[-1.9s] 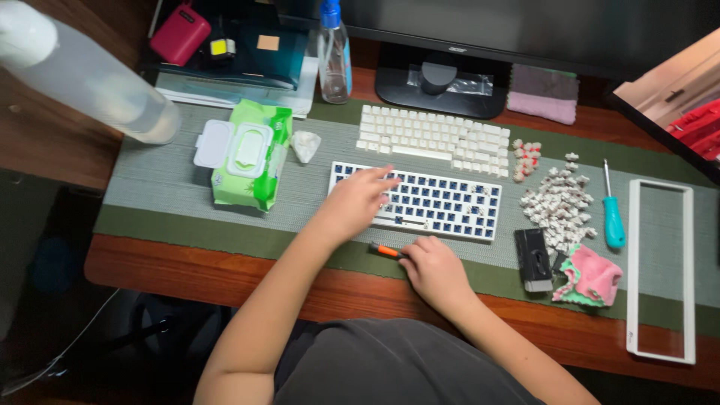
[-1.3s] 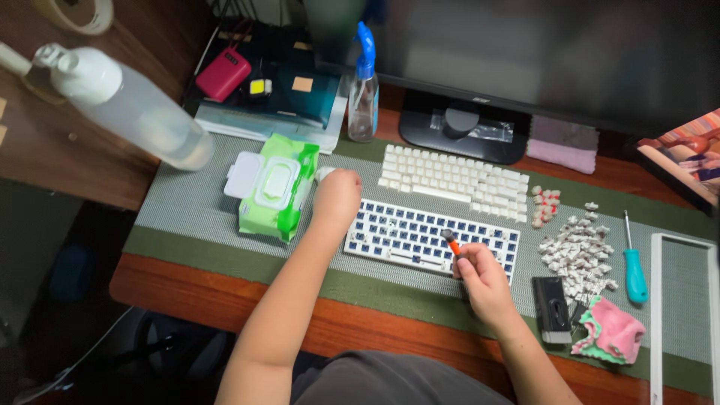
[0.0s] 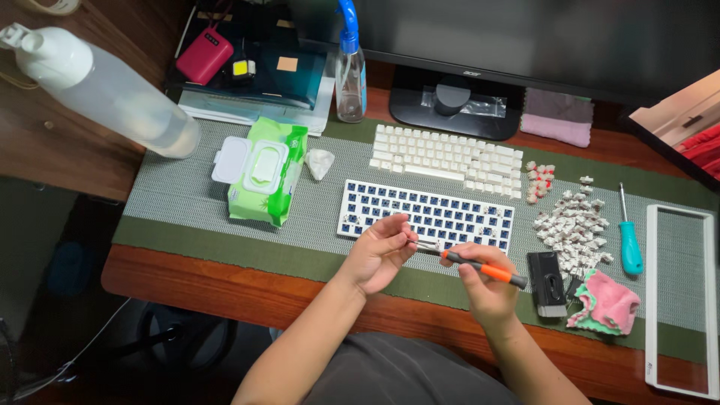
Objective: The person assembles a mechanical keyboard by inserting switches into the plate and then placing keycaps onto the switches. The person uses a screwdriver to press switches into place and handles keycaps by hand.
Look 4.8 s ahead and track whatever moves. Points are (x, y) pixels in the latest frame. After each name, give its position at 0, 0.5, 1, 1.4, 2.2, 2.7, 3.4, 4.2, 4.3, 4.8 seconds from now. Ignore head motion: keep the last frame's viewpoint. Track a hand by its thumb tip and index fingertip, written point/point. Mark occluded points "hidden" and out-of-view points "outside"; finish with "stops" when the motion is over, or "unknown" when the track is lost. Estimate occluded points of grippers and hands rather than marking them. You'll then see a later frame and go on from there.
orange and grey precision screwdriver: (472, 264) (464, 274) (468, 273) (473, 273) (472, 257) (498, 256) (453, 247) (437, 237) (434, 235) (444, 244)
left hand: (401, 236)/(404, 221) (397, 235)/(396, 223) (403, 239)/(401, 228) (407, 243)/(412, 239) (410, 249)/(410, 245) (408, 252)/(413, 242) (412, 247)/(403, 213) (409, 236)/(414, 217) (427, 254)/(431, 228) (431, 250)/(466, 241)
right hand: (461, 266)/(462, 255) (449, 270)/(453, 261) (453, 270)/(459, 261) (458, 271)/(465, 261) (473, 258)/(470, 247) (499, 256)/(492, 249) (443, 247)/(440, 242) (414, 237)/(440, 245) (416, 233)/(432, 238) (429, 246)/(435, 240)

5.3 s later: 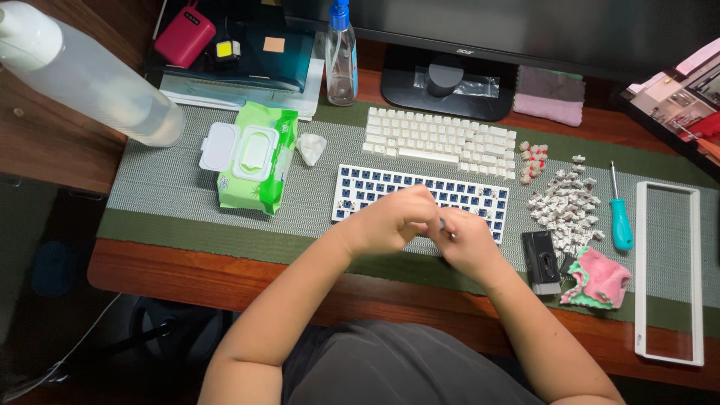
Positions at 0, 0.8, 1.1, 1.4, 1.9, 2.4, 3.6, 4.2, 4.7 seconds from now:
orange and grey precision screwdriver: (442, 225) hidden hidden hidden hidden (429, 216) (464, 205) (478, 198) (486, 210)
left hand: (420, 233)/(432, 233) (437, 241)/(450, 236) (422, 238)/(445, 241) (437, 227)/(448, 217) (432, 238)/(454, 230) (420, 232)/(436, 186) (350, 153)/(351, 154) (404, 219)/(403, 211) (412, 228)/(403, 224)
right hand: (427, 230)/(428, 225) (423, 233)/(424, 218) (432, 233)/(422, 219) (424, 231)/(427, 218) (429, 239)/(423, 223) (424, 225)/(430, 221) (447, 205)/(446, 192) (470, 206)/(461, 196) (480, 218)/(470, 207)

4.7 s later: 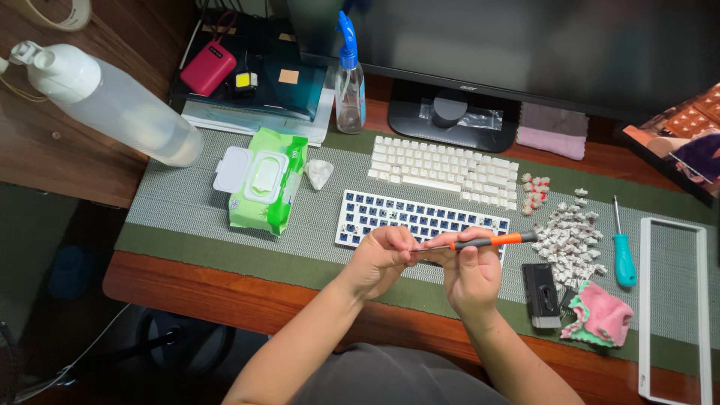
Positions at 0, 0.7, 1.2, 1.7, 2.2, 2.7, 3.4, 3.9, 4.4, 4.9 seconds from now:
orange and grey precision screwdriver: (478, 242) (474, 257) (489, 246) (465, 215) (455, 211) hidden hidden hidden (458, 211) (461, 211)
left hand: (407, 255)/(399, 251) (409, 252)/(405, 250) (427, 256)/(429, 232) (417, 251)/(419, 241) (417, 224)/(421, 205) (455, 212)/(477, 199) (469, 230)/(484, 222) (468, 225)/(487, 213) (459, 227)/(482, 203) (458, 210)/(491, 203)
right hand: (472, 249)/(463, 238) (464, 261)/(460, 250) (485, 247)/(478, 239) (456, 213)/(452, 208) (445, 211)/(446, 211) (449, 221)/(450, 213) (449, 217)/(450, 207) (453, 215)/(449, 204) (453, 217)/(451, 207) (448, 209)/(451, 206)

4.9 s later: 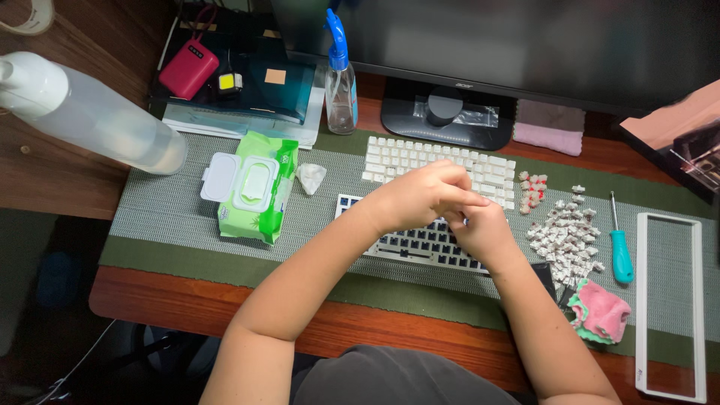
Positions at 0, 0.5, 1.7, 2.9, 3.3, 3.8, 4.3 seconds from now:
orange and grey precision screwdriver: (459, 213) (462, 213) (456, 197) (422, 212) (404, 196) (407, 192) (384, 201)
left hand: (456, 214)/(490, 207) (459, 221)/(483, 207) (346, 173)/(347, 171) (359, 226)/(356, 222) (348, 212)/(344, 209) (347, 211)/(345, 192) (337, 205)/(336, 194)
right hand: (445, 210)/(448, 206) (446, 223)/(449, 209) (439, 201)/(438, 191) (412, 218)/(414, 205) (395, 201)/(397, 189) (400, 195)/(399, 187) (375, 205)/(374, 194)

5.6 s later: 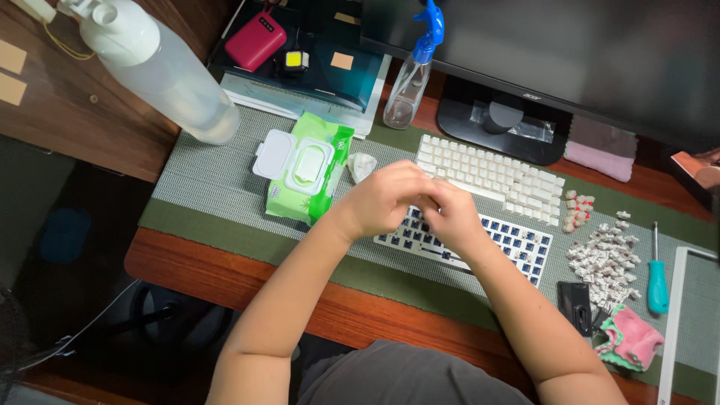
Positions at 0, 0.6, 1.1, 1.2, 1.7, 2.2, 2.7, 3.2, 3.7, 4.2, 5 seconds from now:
orange and grey precision screwdriver: hidden (424, 205) (425, 208) (428, 208) (420, 197) (426, 196) (422, 198) (436, 195) (450, 191) (471, 199) (453, 228)
left hand: (412, 199)/(440, 190) (422, 201)/(444, 198) (392, 198)/(392, 169) (389, 203)/(387, 178) (392, 208)/(394, 186) (392, 207)/(393, 185) (430, 207)/(432, 191) (416, 207)/(441, 200) (381, 179)/(393, 172) (378, 182)/(381, 182) (394, 222)/(398, 210)
right hand: (416, 201)/(413, 191) (411, 207)/(413, 192) (405, 211)/(428, 211) (406, 202)/(430, 210) (415, 211)/(403, 202) (404, 205)/(430, 204) (414, 207)/(425, 205) (408, 208)/(411, 203) (433, 195)/(433, 193) (460, 200)/(455, 197) (446, 231)/(447, 221)

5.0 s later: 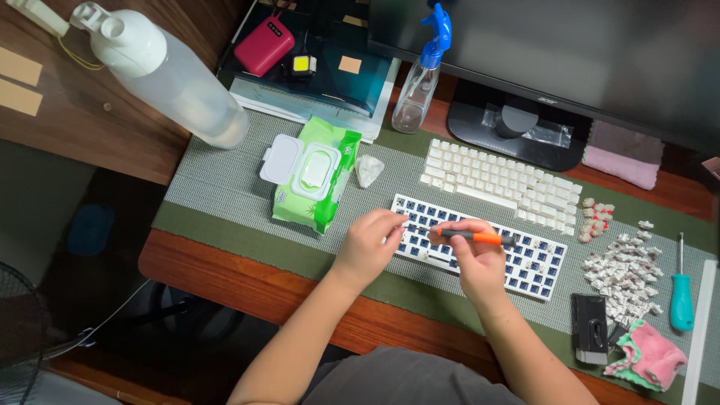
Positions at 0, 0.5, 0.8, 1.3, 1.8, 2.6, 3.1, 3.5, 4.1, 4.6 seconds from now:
orange and grey precision screwdriver: (461, 235) (457, 242) (455, 245) (449, 250) (432, 260) (428, 250) (417, 248) hidden hidden hidden
left hand: (401, 230)/(405, 217) (397, 236)/(403, 219) (395, 237)/(406, 212) (400, 243)/(414, 202) (399, 240)/(419, 201) (384, 251)/(384, 232) (386, 243)/(388, 226) (411, 241)/(423, 232) (408, 252)/(434, 255) (416, 246)/(433, 235)
right hand: (454, 238)/(455, 228) (450, 246)/(451, 234) (446, 248)/(447, 237) (436, 251)/(437, 240) (420, 264)/(418, 253) (419, 254)/(414, 243) (400, 252)/(417, 248) (406, 248)/(410, 237) (410, 249)/(410, 238) (407, 245)/(404, 240)

